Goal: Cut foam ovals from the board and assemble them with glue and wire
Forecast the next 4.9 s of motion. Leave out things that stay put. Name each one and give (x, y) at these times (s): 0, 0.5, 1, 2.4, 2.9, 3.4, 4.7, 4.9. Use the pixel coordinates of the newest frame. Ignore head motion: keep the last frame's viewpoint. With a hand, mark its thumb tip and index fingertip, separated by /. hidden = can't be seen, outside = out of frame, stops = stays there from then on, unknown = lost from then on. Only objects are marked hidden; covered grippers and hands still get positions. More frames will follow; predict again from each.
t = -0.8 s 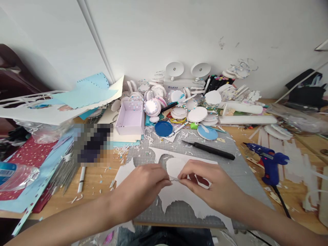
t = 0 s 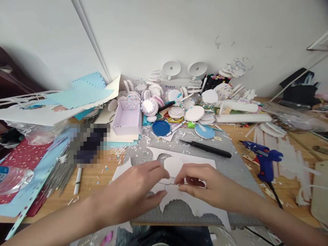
thin twisted metal wire: (171, 184) (174, 181) (174, 179) (177, 180) (176, 184) (176, 179) (175, 179) (177, 181)
left hand: (161, 191)/(168, 185) (168, 188)/(170, 186) (172, 176)/(165, 186) (170, 190)/(177, 182) (174, 190)/(170, 196) (172, 181)/(169, 181) (163, 182)/(175, 181) (168, 191)/(177, 182)
right hand: (180, 186)/(178, 188) (180, 186)/(179, 189) (186, 184)/(181, 184) (186, 181)/(188, 188) (187, 186)/(184, 193) (188, 180)/(186, 187) (185, 179)/(192, 189) (184, 181)/(193, 190)

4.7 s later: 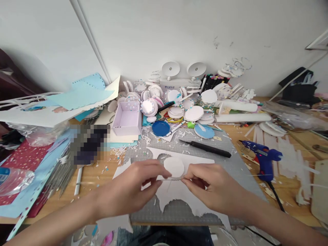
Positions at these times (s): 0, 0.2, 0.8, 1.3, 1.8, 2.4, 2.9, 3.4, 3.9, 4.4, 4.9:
thin twisted metal wire: (174, 179) (177, 181) (173, 184) (174, 178) (175, 179) (172, 177) (178, 191) (175, 179) (177, 182) (175, 186) (174, 178)
left hand: (163, 182)/(174, 181) (167, 191)/(176, 182) (172, 178)/(165, 186) (164, 178)/(170, 177) (164, 183)/(169, 177) (161, 182)/(165, 181) (176, 193)/(170, 209) (162, 187)/(173, 180) (162, 195)/(171, 186) (166, 189)/(169, 189) (164, 179)/(166, 172)
right hand: (185, 179)/(191, 188) (184, 181)/(192, 190) (187, 186)/(184, 190) (185, 182)/(185, 186) (179, 180)/(179, 180) (178, 177)/(179, 177) (195, 199)/(184, 196) (183, 182)/(182, 182) (180, 185)/(185, 191) (180, 186)/(185, 194) (183, 179)/(184, 187)

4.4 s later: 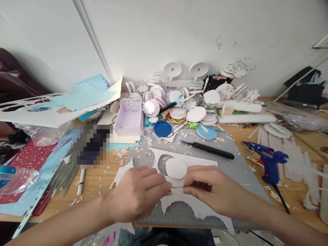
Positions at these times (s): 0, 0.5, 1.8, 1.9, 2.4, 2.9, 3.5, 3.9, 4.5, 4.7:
thin twisted metal wire: (177, 187) (176, 180) (174, 173) (173, 175) (175, 203) (172, 181) (179, 199) (176, 181) (175, 184) (174, 191)
left hand: (168, 191)/(171, 190) (166, 180)/(169, 173) (165, 183)/(169, 176) (163, 184)/(169, 179) (173, 207)/(167, 216) (161, 186)/(170, 181) (175, 210)/(170, 220) (167, 195)/(173, 186) (161, 187)/(166, 192) (168, 189)/(164, 202)
right hand: (183, 187)/(188, 195) (186, 181)/(186, 189) (183, 172)/(180, 177) (182, 174)/(179, 180) (194, 207)/(179, 200) (183, 178)/(181, 184) (201, 205)/(182, 195) (187, 181)/(185, 189) (192, 188)/(182, 187) (198, 206)/(183, 196)

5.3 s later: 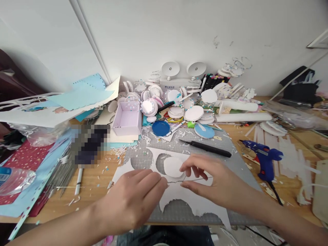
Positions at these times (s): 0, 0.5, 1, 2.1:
left hand: (158, 190)/(166, 190) (166, 181)/(163, 195) (158, 187)/(164, 186) (169, 187)/(168, 187)
right hand: (183, 182)/(183, 175) (197, 198)/(182, 191) (184, 180)/(185, 184) (193, 178)/(198, 191)

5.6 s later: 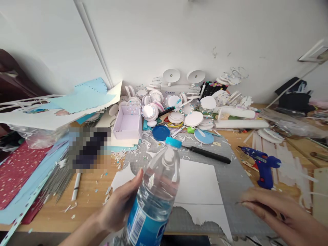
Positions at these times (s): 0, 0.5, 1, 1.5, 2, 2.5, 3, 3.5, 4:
thin twisted metal wire: (225, 204) (193, 165) (168, 178) (180, 198) (181, 190) (187, 202) (184, 199) (189, 207) (180, 199)
clear water bottle with blue cap and label: (153, 204) (165, 225) (138, 186) (145, 180) (142, 187) (146, 218) (152, 219) (153, 218) (152, 223)
left hand: (146, 168)/(174, 187) outside/(176, 205) (163, 188)/(155, 174) (166, 186)/(157, 168) (165, 182)/(152, 168) (169, 194)/(161, 186) (162, 184)/(170, 179) (151, 175)/(179, 217) (153, 174)/(186, 227)
right hand: (248, 202)/(242, 208) (208, 141)/(202, 145) (181, 171)/(178, 165) (191, 213)/(185, 195) (198, 209)/(188, 203) (215, 225)/(200, 218) (214, 224)/(200, 219) (210, 218)/(203, 231) (196, 215)/(195, 242)

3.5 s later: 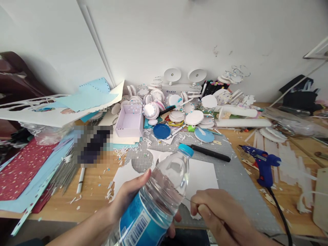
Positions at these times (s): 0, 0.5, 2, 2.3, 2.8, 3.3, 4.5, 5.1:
thin twisted metal wire: (184, 198) (177, 191) (177, 185) (180, 188) (178, 193) (179, 196) (177, 198) (168, 188)
clear water bottle with blue cap and label: (151, 208) (151, 213) (149, 205) (149, 205) (150, 211) (150, 217) (162, 221) (152, 210)
left hand: (150, 168)/(175, 207) (152, 168)/(182, 217) (150, 164)/(174, 208) (150, 166)/(169, 194) unknown
right hand: (202, 207)/(197, 220) (190, 204)/(190, 230) (195, 198)/(210, 216) (210, 211)/(234, 229) (195, 207)/(210, 219) (183, 202)/(192, 197) (175, 182)/(183, 181) (189, 165)/(182, 157)

